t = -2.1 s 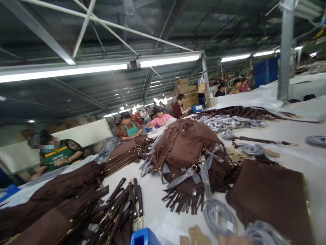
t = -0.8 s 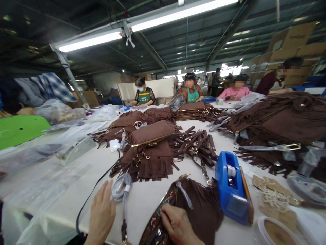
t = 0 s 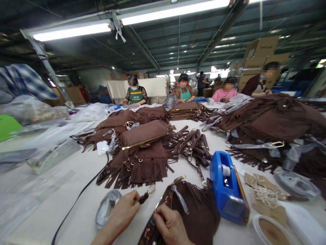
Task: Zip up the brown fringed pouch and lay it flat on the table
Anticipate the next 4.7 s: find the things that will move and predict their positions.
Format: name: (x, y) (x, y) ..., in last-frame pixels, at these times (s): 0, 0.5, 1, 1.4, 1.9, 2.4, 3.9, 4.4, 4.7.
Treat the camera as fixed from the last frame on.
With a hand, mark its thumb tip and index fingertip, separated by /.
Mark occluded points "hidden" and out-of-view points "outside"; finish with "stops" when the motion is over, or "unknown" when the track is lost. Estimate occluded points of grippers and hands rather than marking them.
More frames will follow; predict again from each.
brown fringed zip pouch: (183, 212) (181, 219) (179, 227) (179, 228) (180, 224) (184, 219) (184, 227) (185, 229) (183, 229)
coiled plastic-wrapped strap with clasps: (108, 208) (110, 213) (111, 215) (111, 215) (129, 219) (134, 234) (133, 214) stops
left hand: (135, 202)/(137, 203) (147, 207)/(151, 205) (148, 216)/(157, 208) (148, 216)/(154, 208) (114, 186)/(118, 174) (130, 183)/(129, 185) (155, 217)/(157, 208) (151, 219)/(153, 209) (153, 222)/(155, 212)
right hand: (156, 214)/(155, 221) (157, 212)/(156, 218) (158, 215)/(155, 218) (157, 215)/(156, 218) (157, 215)/(155, 223) (157, 216)/(155, 225) (160, 217)/(155, 220) stops

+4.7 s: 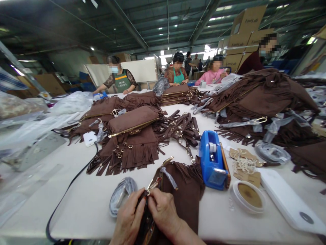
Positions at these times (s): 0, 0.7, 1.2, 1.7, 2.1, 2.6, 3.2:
left hand: (143, 200)/(146, 191) (147, 196)/(148, 198) (143, 196)/(146, 199) (153, 209)/(154, 191) (156, 206)/(158, 201) (154, 214)/(153, 215) (155, 220)/(155, 221)
right hand: (151, 197)/(147, 201) (151, 197)/(147, 201) (151, 201)/(148, 200) (154, 204)/(149, 208) (152, 204)/(148, 206) (155, 194)/(155, 196) (162, 190)/(157, 198)

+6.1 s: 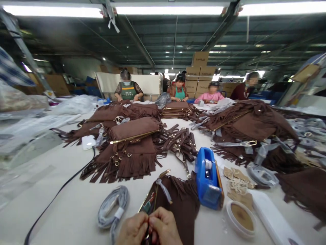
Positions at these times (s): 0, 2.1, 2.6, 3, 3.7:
brown fringed zip pouch: (172, 211) (186, 242) outside outside outside
coiled plastic-wrapped strap with clasps: (114, 208) outside outside outside (152, 218)
left hand: (149, 221)/(147, 233) (161, 238)/(169, 239) (181, 223)/(179, 237) outside/(154, 236) (109, 213)/(122, 215)
right hand: (147, 215)/(150, 223) (186, 231)/outside (197, 207)/(208, 214) (196, 195)/(199, 203) (189, 212)/(191, 219)

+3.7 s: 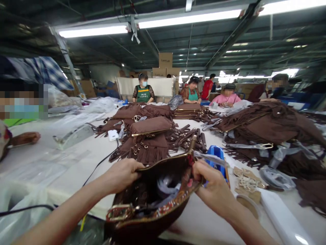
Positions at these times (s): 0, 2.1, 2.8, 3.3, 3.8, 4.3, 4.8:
brown fringed zip pouch: (153, 201) (161, 179) (163, 184) (169, 190) (162, 192) (163, 167) (158, 184)
right hand: (196, 187)/(198, 189) (193, 168)/(192, 170) (196, 178)/(192, 181) (198, 188)/(196, 187) (208, 195)/(204, 198) (195, 167)/(197, 162) (195, 201)/(185, 193)

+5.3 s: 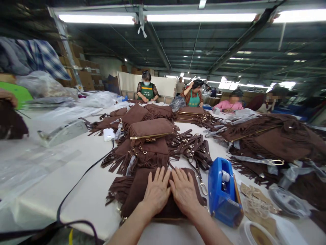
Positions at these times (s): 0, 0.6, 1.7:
left hand: (166, 188)/(169, 173) (165, 196)/(165, 178) (123, 226)/(122, 229)
right hand: (171, 183)/(170, 173) (175, 187)/(176, 175) (178, 205)/(176, 189)

